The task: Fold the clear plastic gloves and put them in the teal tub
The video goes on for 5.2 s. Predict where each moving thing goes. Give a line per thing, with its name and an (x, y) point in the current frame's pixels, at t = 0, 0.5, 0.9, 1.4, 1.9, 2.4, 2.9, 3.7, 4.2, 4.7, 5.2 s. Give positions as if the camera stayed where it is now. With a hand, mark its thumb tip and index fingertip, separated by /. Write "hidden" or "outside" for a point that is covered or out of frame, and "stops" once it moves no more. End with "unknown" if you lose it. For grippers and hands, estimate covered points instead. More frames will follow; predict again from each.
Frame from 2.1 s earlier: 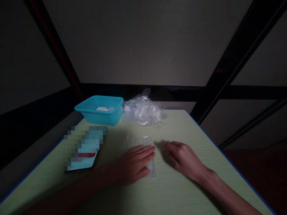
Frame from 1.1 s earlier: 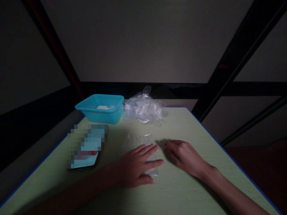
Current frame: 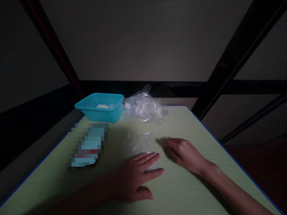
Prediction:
left hand: (153, 203)/(164, 172) (155, 204)/(162, 158) (132, 165)/(142, 155) (134, 168)/(139, 167) (135, 167)/(140, 166) (135, 173)/(140, 162) (135, 165)/(140, 163) (133, 164)/(139, 164) (134, 170)/(140, 159) (133, 168)/(141, 161) (134, 172)/(142, 161)
right hand: (171, 149)/(165, 151) (168, 149)/(166, 154) (159, 174)/(166, 176) (159, 173)/(163, 181) (159, 173)/(164, 180) (157, 168)/(163, 173) (159, 164)/(163, 169) (159, 164)/(161, 168) (159, 165)/(158, 165) (159, 167)/(149, 157) (159, 164)/(151, 160)

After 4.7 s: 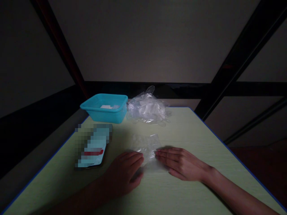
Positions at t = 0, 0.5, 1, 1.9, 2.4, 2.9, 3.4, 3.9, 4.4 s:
clear plastic glove: (148, 153) (149, 154) (150, 151) (149, 145) stops
left hand: (139, 170)/(147, 162) (140, 173)/(148, 162) (136, 168)/(141, 158) (129, 152)/(130, 138) (129, 153)/(132, 142) (129, 152)/(132, 146) (126, 152)/(133, 143) (125, 151)/(132, 138) (127, 151)/(130, 137)
right hand: (166, 168)/(154, 159) (166, 165)/(157, 161) (165, 159)/(169, 167) (157, 141)/(163, 146) stops

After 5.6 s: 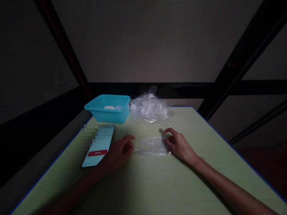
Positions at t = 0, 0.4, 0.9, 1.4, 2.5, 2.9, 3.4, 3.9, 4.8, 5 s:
left hand: (133, 148)/(136, 141) (132, 152)/(137, 141) (132, 153)/(136, 142) (132, 154)/(137, 143) (156, 153)/(160, 143) (177, 155)/(167, 139) (170, 159)/(157, 140) (155, 156)/(147, 139) (152, 156)/(146, 140) (152, 157)/(147, 139)
right hand: (166, 140)/(163, 135) (166, 140)/(163, 135) (166, 140)/(162, 134) (169, 138)/(166, 131) (161, 162)/(159, 140) (167, 158)/(158, 140) (164, 159)/(160, 140) (162, 158)/(159, 140) (161, 159)/(163, 139) (160, 157)/(164, 137)

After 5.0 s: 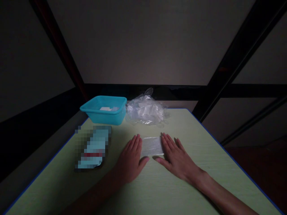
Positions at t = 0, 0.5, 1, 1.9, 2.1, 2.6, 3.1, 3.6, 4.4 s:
left hand: (148, 157)/(143, 140) (141, 157)/(144, 139) (148, 157)/(142, 140) (145, 157)/(140, 139) (144, 158)/(139, 139) (145, 157)/(139, 138) (145, 158)/(140, 139) (145, 157)/(141, 140) (147, 159)/(150, 153)
right hand: (155, 157)/(160, 137) (135, 157)/(139, 139) (144, 157)/(149, 138) (151, 156)/(155, 137) (151, 155)/(155, 137) (162, 153)/(158, 149) (165, 152)/(162, 153) stops

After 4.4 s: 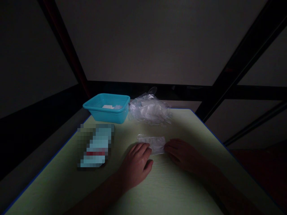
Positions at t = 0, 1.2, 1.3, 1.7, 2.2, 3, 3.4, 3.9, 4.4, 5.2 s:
clear plastic glove: (151, 145) (149, 147) (150, 148) (151, 152) (161, 157) (155, 153) (156, 153) (156, 155) (156, 159) (156, 153)
left hand: (150, 160)/(153, 153) (151, 157)/(155, 154) (152, 157)/(155, 157) (151, 156)/(155, 157) (151, 158)/(152, 171) (151, 151)/(150, 151) (149, 151)/(149, 153) (148, 151)/(150, 154) (145, 150)/(150, 150) (149, 150)/(143, 140)
right hand: (169, 152)/(165, 154) (160, 159)/(160, 166) (158, 161)/(158, 167) (164, 156)/(159, 156) (162, 159)/(161, 156) (157, 149)/(159, 151) (156, 152)/(159, 151) (158, 152)/(158, 150) unknown

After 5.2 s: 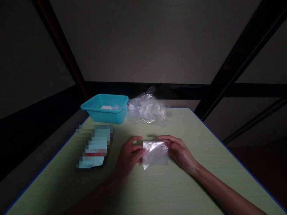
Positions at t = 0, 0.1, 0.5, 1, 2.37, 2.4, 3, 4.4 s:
clear plastic glove: (155, 153) (155, 152) (157, 152) (156, 151) (156, 144) (156, 144) (155, 143) (139, 97)
left hand: (148, 150)/(142, 139) (148, 149)/(142, 138) (149, 153)/(148, 136) (149, 153)/(152, 146) (148, 155)/(146, 137) (148, 154)/(146, 137) (151, 154)/(146, 136) (115, 126)/(119, 110)
right hand: (164, 144)/(158, 140) (165, 142)/(158, 134) (161, 143)/(161, 134) (160, 149)/(166, 145) (162, 147)/(161, 135) (162, 147)/(161, 135) (158, 149)/(157, 137) (135, 101)/(132, 93)

